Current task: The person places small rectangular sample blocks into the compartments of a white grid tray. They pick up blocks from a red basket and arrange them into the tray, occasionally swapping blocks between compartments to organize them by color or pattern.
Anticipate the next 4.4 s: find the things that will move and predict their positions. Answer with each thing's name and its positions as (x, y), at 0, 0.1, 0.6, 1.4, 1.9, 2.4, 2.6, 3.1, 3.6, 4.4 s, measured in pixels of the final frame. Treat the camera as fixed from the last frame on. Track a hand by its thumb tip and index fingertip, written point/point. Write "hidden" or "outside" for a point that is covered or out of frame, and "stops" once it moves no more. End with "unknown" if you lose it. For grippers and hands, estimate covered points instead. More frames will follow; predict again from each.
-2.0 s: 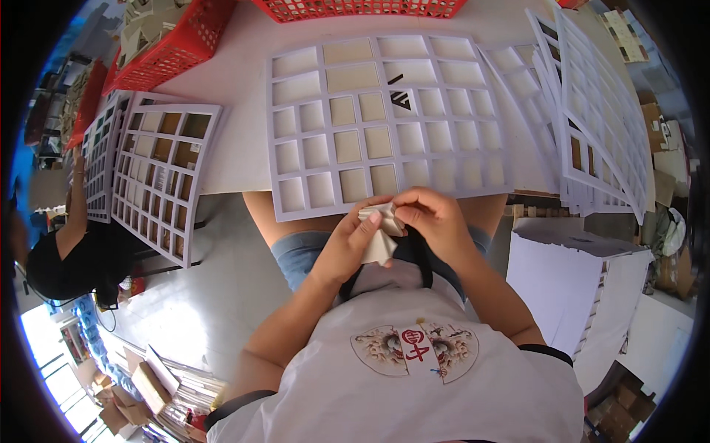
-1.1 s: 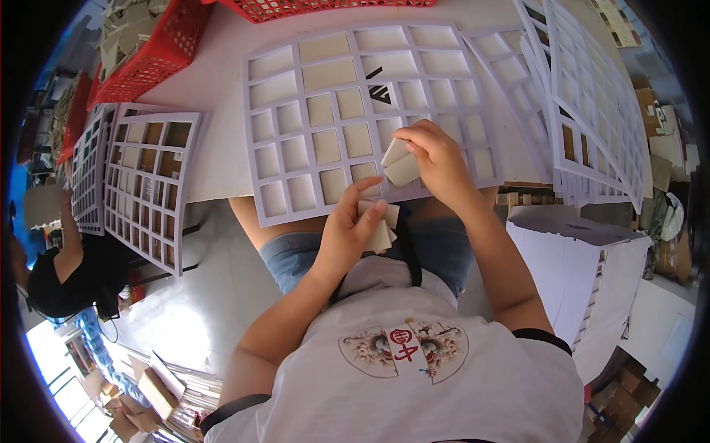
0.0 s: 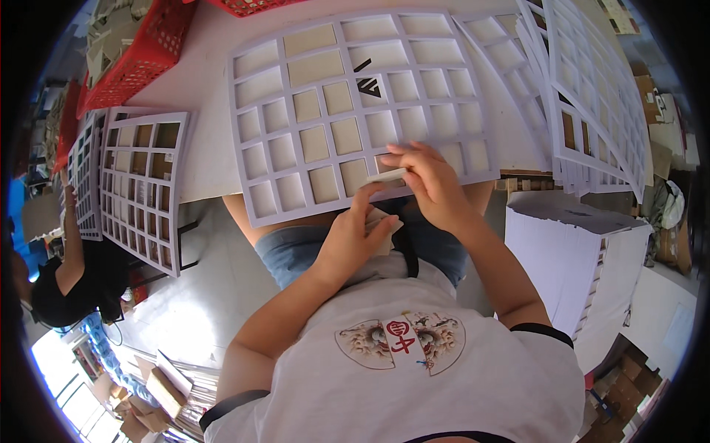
white grid tray with green backing: hidden hidden (143, 200) (143, 200) (143, 200) (143, 200) (143, 200) (141, 199) (158, 204) (350, 101)
bunch of beige blocks: (380, 230) (380, 233) (386, 231) (385, 234) (397, 222) (393, 214) (332, 201) hidden hidden (200, 37)
small beige block: (387, 175) (406, 165) (420, 166) (416, 162) (416, 162) (416, 162) (416, 162) (416, 162) (416, 162) hidden
small beige block: hidden hidden hidden (456, 146) (445, 162) (447, 158) (447, 158) (447, 158) (447, 158) hidden
small beige block: hidden hidden hidden hidden hidden (453, 189) (487, 149) (473, 156) (472, 162) hidden
left hand: (394, 222)/(380, 187) (393, 226)/(381, 185) (395, 221)/(395, 200) (393, 200)/(403, 204) (402, 220)/(407, 198) (401, 214)/(404, 206) (339, 207)/(342, 189) (156, 273)/(167, 277) (195, 281)/(201, 280) (206, 37)/(206, 27)
right hand: (409, 166)/(405, 164) (426, 162)/(422, 156) (423, 160)/(415, 148) (468, 142)/(459, 124) (452, 158)/(445, 144) (468, 195)/(468, 178) (502, 147)/(497, 136) (479, 172)/(474, 149) (234, 199)/(238, 166) (432, 33)/(438, 13)

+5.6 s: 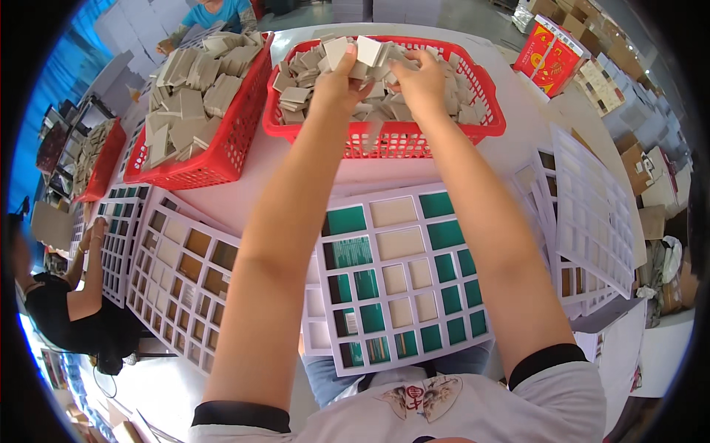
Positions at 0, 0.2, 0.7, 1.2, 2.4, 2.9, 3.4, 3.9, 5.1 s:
bunch of beige blocks: (357, 55) (370, 65) (354, 178) (338, 257) (296, 283) (288, 305) (353, 365) (381, 370) (428, 374)
small beige block: hidden hidden hidden (391, 251) (398, 338) (384, 335) stops
small beige block: hidden (433, 213) (433, 213) (433, 213) (433, 213) (435, 200) (411, 333) stops
small beige block: hidden hidden hidden hidden (314, 262) (310, 281) (381, 341) (427, 327) (437, 329)
left hand: (350, 46)/(348, 48) (366, 56)/(362, 55) (354, 170)/(348, 157) (329, 252)/(335, 241) (279, 282)/(293, 270) (273, 304)/(289, 289) (346, 361)/(353, 342) (378, 363)/(386, 344) (437, 367)/(430, 347)
right hand: (396, 63)/(407, 56) (390, 76)/(403, 70) (379, 202)/(383, 186) (395, 256)/(398, 247) (403, 366)/(400, 349) (441, 198)/(439, 189) (417, 329)/(412, 321) (442, 331)/(433, 320) (476, 310)/(471, 298)

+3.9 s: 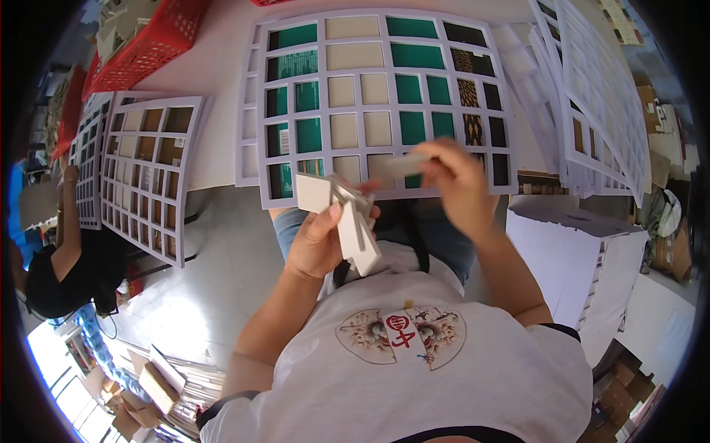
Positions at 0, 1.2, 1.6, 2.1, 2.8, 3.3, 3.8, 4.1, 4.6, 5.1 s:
white grid tray with green backing: hidden hidden hidden hidden hidden (95, 143) (95, 143) (95, 143) (95, 143) (131, 184)
bunch of beige blocks: (342, 216) (406, 228) (404, 219) (406, 189) (417, 204) (435, 220) (146, 259) (154, 271) (166, 285) (163, 286)
small beige block: hidden (454, 157) (447, 170) stops
small beige block: hidden hidden hidden hidden (443, 177) (471, 191) (508, 163) (501, 171) (487, 181) (487, 181)
left hand: (334, 202)/(348, 183) (417, 216)/(408, 194) (409, 204)/(401, 186) (409, 180)/(403, 161) (424, 207)/(418, 186) (439, 224)/(435, 194) (140, 252)/(140, 245) (146, 267)/(148, 257) (159, 282)/(150, 270) (155, 289)/(150, 276)
right hand: (423, 171)/(410, 152) (466, 150)/(459, 133) (462, 180)/(452, 164) (462, 177)/(467, 152) (482, 165)/(479, 159) (471, 199)/(468, 182) (509, 158)/(504, 149) (505, 174)/(501, 158) (239, 181)/(236, 174) (177, 191)/(185, 194)

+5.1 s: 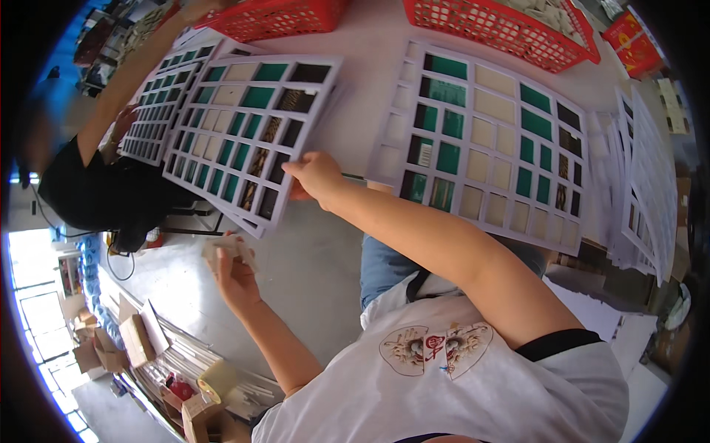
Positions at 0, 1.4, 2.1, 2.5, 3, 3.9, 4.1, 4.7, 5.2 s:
white grid tray with green backing: (242, 133) (503, 152) stops
bunch of beige blocks: (227, 253) (447, 192) (425, 189) (461, 182) (468, 197) (483, 211) (492, 210) (525, 218) (509, 208)
small beige block: hidden (467, 204) (471, 190) (476, 185) stops
small beige block: hidden hidden hidden hidden hidden (526, 201) (516, 212) (525, 212) (532, 213)
left hand: (220, 252)/(213, 237) (459, 195)/(435, 174) (437, 186)/(414, 167) (483, 191)/(462, 166) (483, 199)/(465, 178) (494, 217)/(483, 192) (499, 215)/(492, 191) (523, 224)/(520, 200) (511, 211)/(506, 192)
right hand: (286, 161)/(289, 168) (475, 204)/(474, 189) (482, 204)/(483, 187) (508, 197)/(505, 178) (502, 208)/(500, 192) (535, 201)/(535, 195) (527, 216)/(525, 207) (546, 220)/(546, 214) (551, 213)/(551, 207)

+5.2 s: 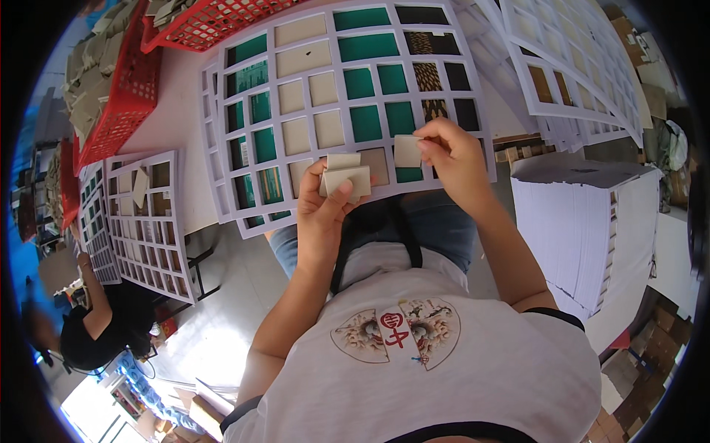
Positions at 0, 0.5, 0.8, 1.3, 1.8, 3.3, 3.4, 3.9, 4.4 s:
white grid tray with brown backing: (144, 224) (144, 224) (144, 224) (144, 224) (144, 224) (144, 224) (144, 224) (160, 227) (194, 217)
bunch of beige blocks: (345, 177) (345, 176) (351, 172) (400, 159) (416, 148) hidden hidden hidden hidden
small beige block: (408, 151) (403, 155) (408, 164) hidden hidden (398, 164) stops
small beige block: hidden hidden hidden (455, 135) (485, 144) hidden hidden hidden (433, 155)
large beige block: (140, 187) (140, 187) (140, 187) (140, 187) (140, 187) (140, 187) (140, 187) (140, 187) (161, 156)
left hand: (345, 181)/(337, 161) (347, 179)/(339, 159) (360, 179)/(348, 158) (421, 164)/(413, 147) (426, 147)/(413, 117) (384, 201)/(395, 166) (334, 192)/(338, 160) (180, 287)/(189, 296) (246, 293)/(261, 287)
right hand: (423, 143)/(418, 137) (419, 153)/(416, 142) (425, 158)/(414, 147) (465, 136)/(459, 124) (488, 140)/(480, 129) (444, 171)/(439, 150) (444, 190)/(439, 159) (340, 170)/(321, 135) (228, 187)/(222, 157)

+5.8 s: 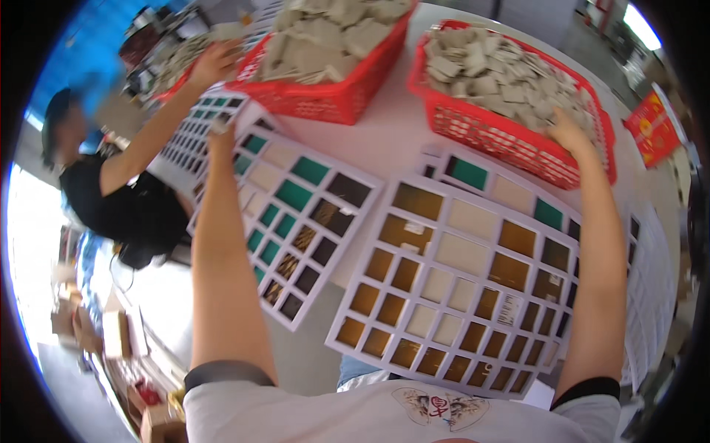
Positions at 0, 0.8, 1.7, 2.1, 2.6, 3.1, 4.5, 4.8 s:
white grid tray with brown backing: (460, 288) (460, 288) (460, 288) (460, 288) (460, 288) (460, 288) (473, 284) (474, 294)
bunch of beige blocks: hidden hidden (460, 25) (525, 145) (414, 293) (365, 339) (368, 342) (409, 348)
small bunch of beige blocks: hidden (533, 121) (598, 108) (560, 141) hidden hidden hidden hidden
small beige block: hidden hidden hidden hidden (479, 353) (434, 362) (458, 323) (458, 323)
left hand: (238, 130)/(225, 130) (448, 65)/(436, 58) (473, 46)/(466, 29) (535, 156)/(535, 138) (407, 307)/(420, 271) (356, 357)/(373, 321) (353, 359)/(380, 323) (398, 361)/(419, 330)
right hand: (540, 132)/(551, 107) (525, 129)/(536, 124) (597, 94)/(602, 101) (555, 136)/(555, 133) (480, 351)/(488, 332) (439, 358)/(444, 347) (449, 346)/(450, 333) (449, 353)/(449, 341)

